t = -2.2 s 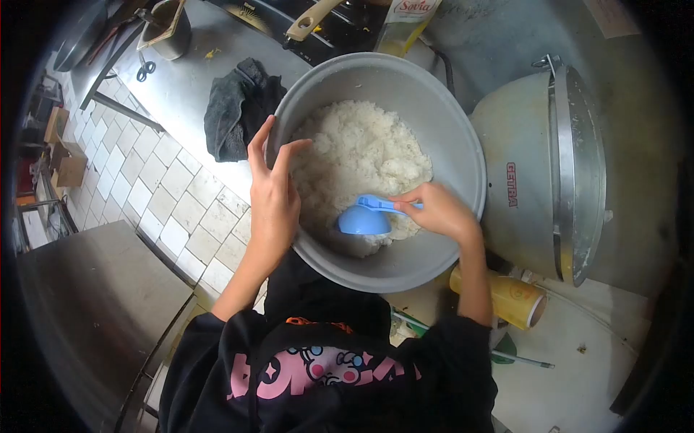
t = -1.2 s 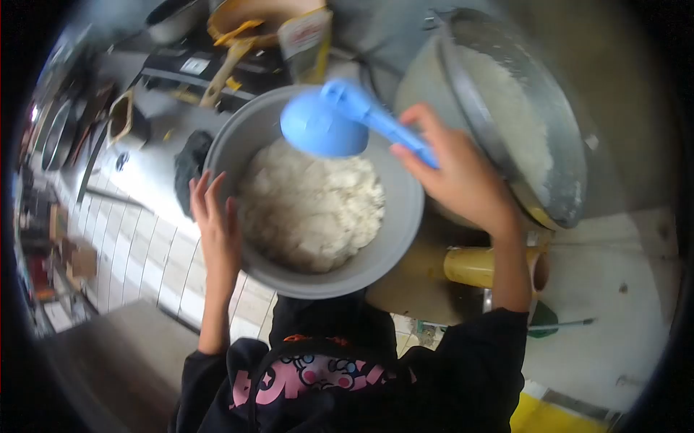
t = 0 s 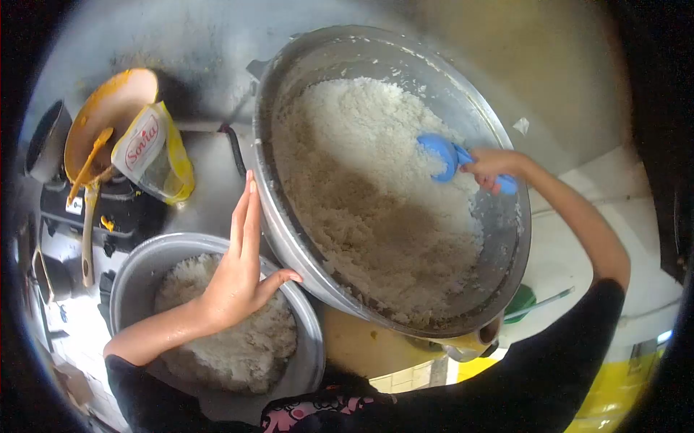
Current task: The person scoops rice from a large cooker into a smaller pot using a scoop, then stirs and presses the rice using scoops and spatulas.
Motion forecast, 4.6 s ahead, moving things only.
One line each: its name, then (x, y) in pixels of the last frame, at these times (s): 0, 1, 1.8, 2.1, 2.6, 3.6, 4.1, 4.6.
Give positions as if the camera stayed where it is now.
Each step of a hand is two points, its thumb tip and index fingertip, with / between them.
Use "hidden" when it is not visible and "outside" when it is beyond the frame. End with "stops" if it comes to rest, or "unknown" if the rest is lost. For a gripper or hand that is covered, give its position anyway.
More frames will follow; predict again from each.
blue plastic rice scoop: (452, 159) (429, 178) (470, 103) (437, 106) (434, 119) (362, 89) (428, 223) (568, 311)
small gray rice pot: (217, 325) (217, 325) (217, 325) (217, 325) (217, 325) (217, 325) (211, 323) (169, 298)
right hand: (462, 172)/(470, 180) (450, 194)/(447, 183) (489, 119)/(492, 107) (451, 113)/(457, 107) (447, 132)/(454, 138) (380, 99)/(380, 97) (464, 221)/(459, 213) (581, 319)/(591, 305)

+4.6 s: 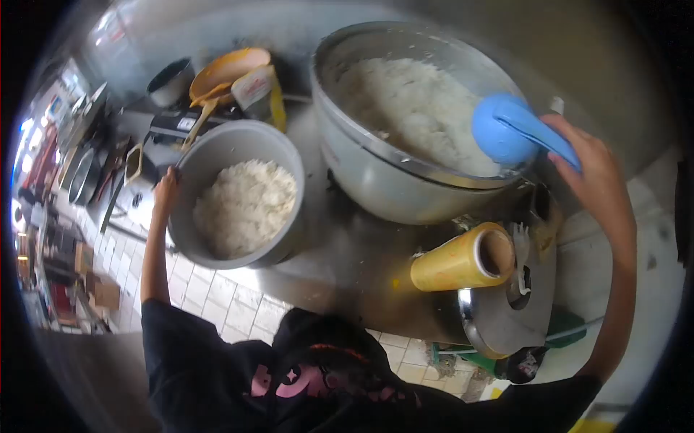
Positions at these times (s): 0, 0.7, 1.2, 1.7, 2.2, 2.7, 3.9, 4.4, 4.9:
blue plastic rice scoop: (516, 128) (409, 48) (403, 61) (460, 92) (437, 132) (428, 144) (368, 72) (313, 31) (434, 126)
left hand: (180, 177)/(170, 168) (349, 156)/(314, 99) (342, 161)/(315, 108) (338, 176)/(306, 138) (345, 169)/(315, 133) (355, 158)/(316, 122) (355, 168)/(319, 143) (354, 178)/(309, 134) (360, 190)/(321, 134)
right hand: (558, 159)/(548, 121) (423, 59)/(425, 57) (413, 66)/(424, 73) (470, 91)/(476, 88) (451, 129)/(446, 130) (443, 148)/(453, 147) (345, 66)/(339, 70) (343, 28)/(343, 19) (447, 125)/(457, 126)

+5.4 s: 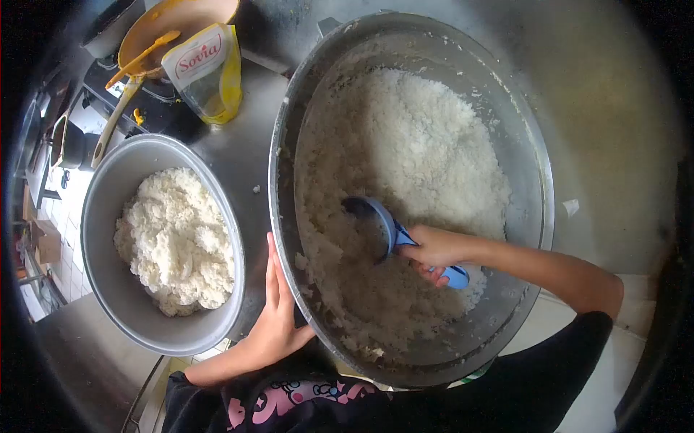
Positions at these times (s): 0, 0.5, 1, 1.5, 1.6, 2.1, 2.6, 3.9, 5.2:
blue plastic rice scoop: (390, 233) (387, 242) (389, 248) (409, 241) (419, 233) (76, 257) (144, 337) (202, 282) (202, 282)
white plastic rice spatula: hidden hidden hidden hidden hidden hidden hidden (465, 336) (560, 325)
left hand: (320, 328)/(281, 256) (323, 328)/(285, 256) (317, 324)/(284, 257) (327, 331)/(280, 254) (325, 332)/(279, 255) (308, 400)/(309, 375) (128, 335)/(98, 325) (261, 408)/(254, 407) (309, 339)/(287, 328)
right hand: (401, 251)/(413, 257) (400, 266)/(413, 266) (386, 282)/(421, 282) (393, 283)/(433, 288) (396, 273)/(437, 291) (114, 380)/(89, 354) (141, 371)/(116, 355) (446, 361)/(461, 360) (633, 296)/(651, 280)

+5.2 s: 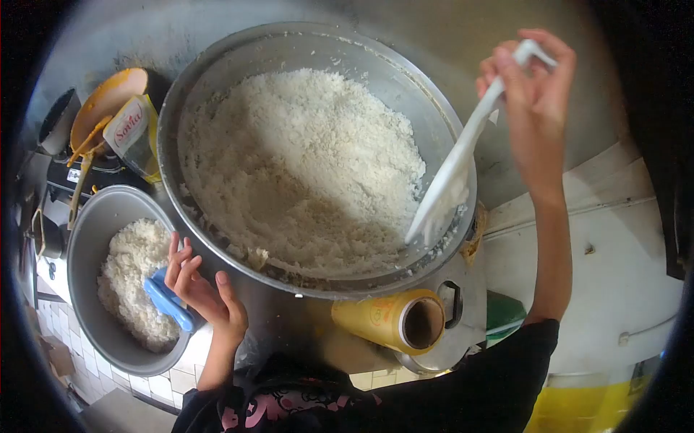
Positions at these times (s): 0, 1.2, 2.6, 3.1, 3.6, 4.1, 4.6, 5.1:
white plastic rice spatula: (461, 152) (387, 218) hidden (348, 179) (351, 175) (459, 176) (413, 186) (369, 239)
left hand: (216, 271)/(190, 256) (271, 315)/(244, 288) (465, 244)/(476, 227) (337, 155)/(329, 151) (343, 148)/(336, 147) (394, 208)/(402, 197) (398, 246)/(402, 237) (103, 207)/(125, 181)
right hand: (501, 54)/(519, 35) (420, 215)/(429, 195) (562, 225)/(555, 218) (513, 253)/(511, 250) (522, 226)/(518, 227) (471, 67)/(426, 89) (372, 168)/(408, 168) (412, 232)/(426, 227)

